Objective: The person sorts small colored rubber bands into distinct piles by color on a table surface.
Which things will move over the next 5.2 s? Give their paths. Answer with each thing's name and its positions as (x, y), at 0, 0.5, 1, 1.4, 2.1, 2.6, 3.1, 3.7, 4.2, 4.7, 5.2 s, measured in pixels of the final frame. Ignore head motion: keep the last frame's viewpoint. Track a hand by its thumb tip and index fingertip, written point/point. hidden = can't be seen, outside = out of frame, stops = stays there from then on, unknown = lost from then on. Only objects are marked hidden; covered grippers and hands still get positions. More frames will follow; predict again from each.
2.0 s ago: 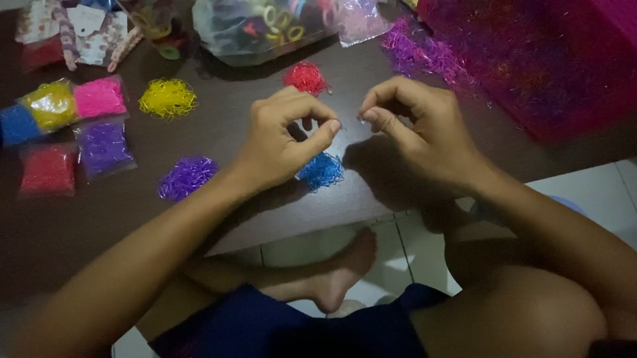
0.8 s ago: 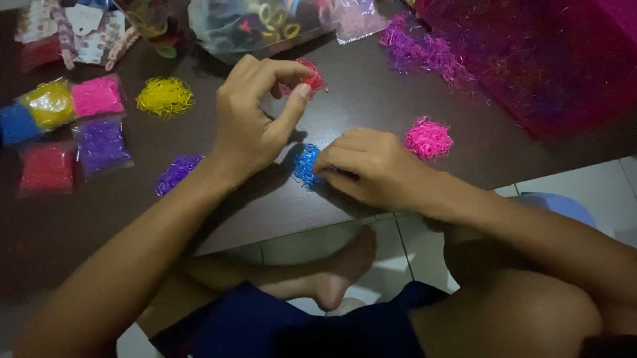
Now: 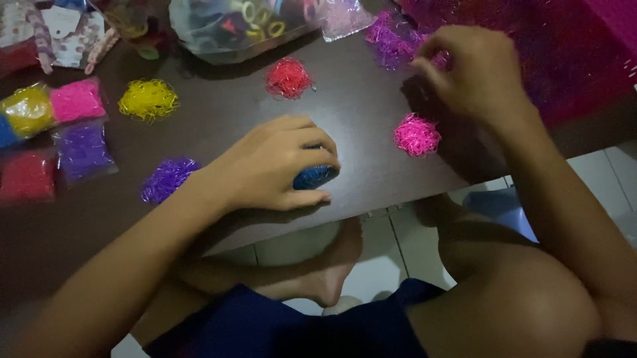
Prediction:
purple rubber band: hidden hidden (401, 69) (333, 131) (171, 170) hidden hidden hidden hidden hidden hidden
left hand: (325, 194)/(332, 168) (335, 165)/(332, 140) (330, 149)/(327, 129) (328, 134)/(331, 123) (160, 176)/(158, 166) (160, 155)/(151, 133) (260, 58)/(256, 47) (284, 100)/(282, 91) stops
right hand: (422, 62)/(425, 56) (398, 75)/(404, 67) (406, 67)/(403, 64) (342, 128)/(342, 128) (419, 29)/(409, 14) (470, 64)/(467, 52) (449, 69)/(445, 51) (378, 67)/(396, 28) (442, 29)/(435, 15) (440, 24)/(437, 5) (504, 36)/(489, 16)

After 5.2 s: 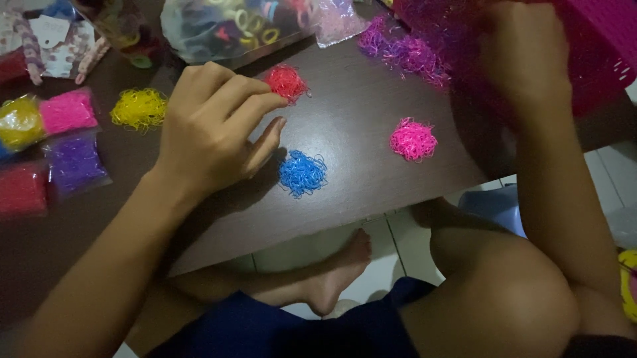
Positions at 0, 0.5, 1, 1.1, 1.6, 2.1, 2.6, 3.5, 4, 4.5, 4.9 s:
yellow rubber band: hidden hidden (452, 14) (419, 28) (308, 126) hidden hidden hidden hidden hidden hidden
red rubber band: hidden hidden hidden hidden hidden hidden hidden hidden (365, 89) (329, 85) (303, 95)
left hand: (280, 107)/(278, 99) (278, 106)/(277, 98) (277, 107)/(278, 95) (287, 117)/(285, 99) (297, 126)/(298, 123) (134, 80)/(120, 81) (185, 57)/(163, 57) (209, 59)/(189, 57) (213, 67)/(196, 66) (216, 68)/(198, 68) (217, 72)/(203, 68)
right hand: (501, 38)/(485, 18) (478, 30)/(471, 14) (461, 11)/(461, 6) (429, 24)/(427, 19) (318, 123)/(319, 121) (449, 42)/(436, 34) (410, 83)/(410, 63) (415, 84)/(406, 66) (374, 90)/(367, 81) (340, 77)/(332, 80) (340, 101)/(307, 92)

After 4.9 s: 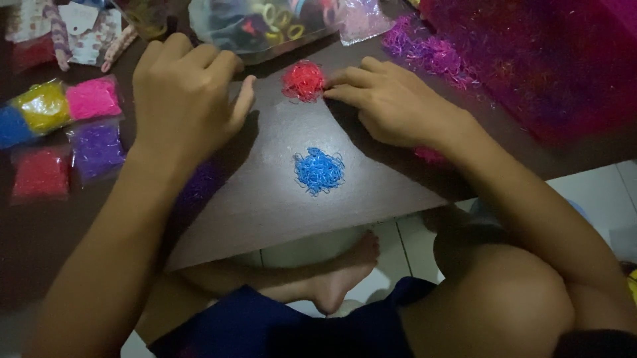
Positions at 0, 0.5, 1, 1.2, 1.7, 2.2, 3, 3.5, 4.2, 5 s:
right hand: (360, 101)/(327, 91) (479, 76)/(466, 58) (501, 70)/(493, 64) (474, 81)/(482, 69) (472, 86)/(477, 77) (460, 98)/(469, 88) (468, 78)/(472, 76) (472, 74)/(477, 71) (454, 92)/(457, 86) (451, 97)/(453, 86)

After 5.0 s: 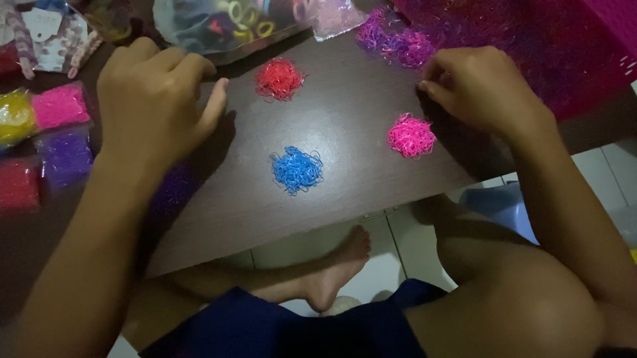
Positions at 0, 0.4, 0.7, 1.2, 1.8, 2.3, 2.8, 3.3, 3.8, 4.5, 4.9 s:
pink rubber band: (420, 85) (421, 84) (406, 111) hidden hidden hidden hidden hidden hidden hidden hidden
blue rubber band: hidden hidden hidden (427, 77) (421, 82) (422, 85) (412, 78) (328, 154) (320, 152) (324, 151) (308, 167)
left hand: (213, 71)/(199, 71) (212, 71)/(198, 70) (213, 72)/(200, 69) (215, 73)/(202, 72) (215, 75)/(201, 68) (214, 76)/(200, 72) (236, 85)/(226, 79) (320, 154)/(314, 149) (313, 151)/(312, 147) (317, 151)/(312, 147) (303, 163)/(300, 155)
right hand: (429, 88)/(432, 77) (429, 89)/(430, 74) (439, 90)/(432, 83) (446, 78)/(442, 62) (428, 82)/(443, 71) (429, 86)/(439, 73) (420, 83)/(419, 76) (337, 157)/(333, 156) (355, 139)/(353, 139) (334, 150)/(335, 148) (395, 97)/(391, 93)

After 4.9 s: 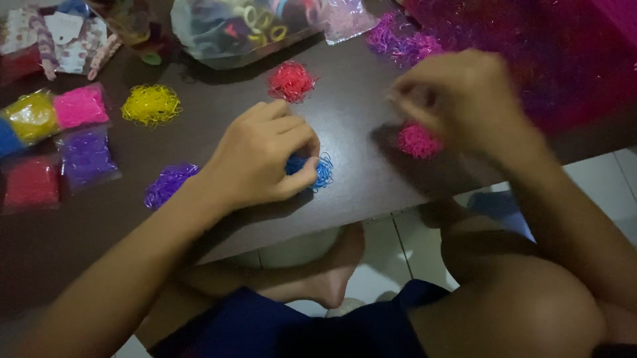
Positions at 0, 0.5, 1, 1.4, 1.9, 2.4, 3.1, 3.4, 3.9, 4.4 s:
purple rubber band: hidden hidden hidden hidden hidden (419, 84) (342, 162) (304, 141) (168, 185) hidden
left hand: (312, 157)/(310, 149) (307, 165)/(306, 153) (307, 161)/(308, 149) (308, 160)/(307, 149) (307, 132)/(309, 116) (293, 113)/(292, 93) (339, 156)/(330, 156) (306, 135)/(286, 134) (161, 190)/(154, 186) (177, 155)/(159, 145)
right hand: (403, 95)/(400, 90) (426, 67)/(421, 55) (424, 62)/(426, 57) (425, 86)/(431, 73) (427, 86)/(430, 78) (428, 87)/(434, 78) (352, 158)/(356, 158) (366, 121)/(367, 105) (468, 56)/(463, 45) (492, 89)/(476, 76)

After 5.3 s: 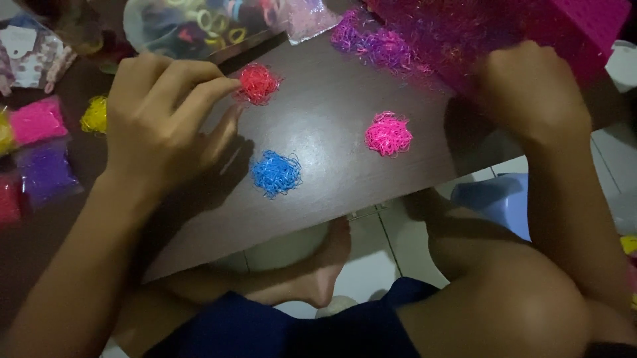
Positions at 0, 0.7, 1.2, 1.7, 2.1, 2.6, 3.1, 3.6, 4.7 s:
left hand: (232, 86)/(230, 82) (235, 99)/(231, 86) (244, 97)/(238, 90) (240, 99)/(238, 89) (241, 102)/(239, 92) (242, 102)/(239, 93) stops
right hand: (494, 83)/(498, 83) (398, 59)/(404, 43) (418, 27)/(420, 17) (487, 37)/(482, 19) (440, 32)/(452, 27) (447, 31)/(446, 14) (441, 32)/(442, 24) (433, 39)/(433, 29) (418, 56)/(419, 44)

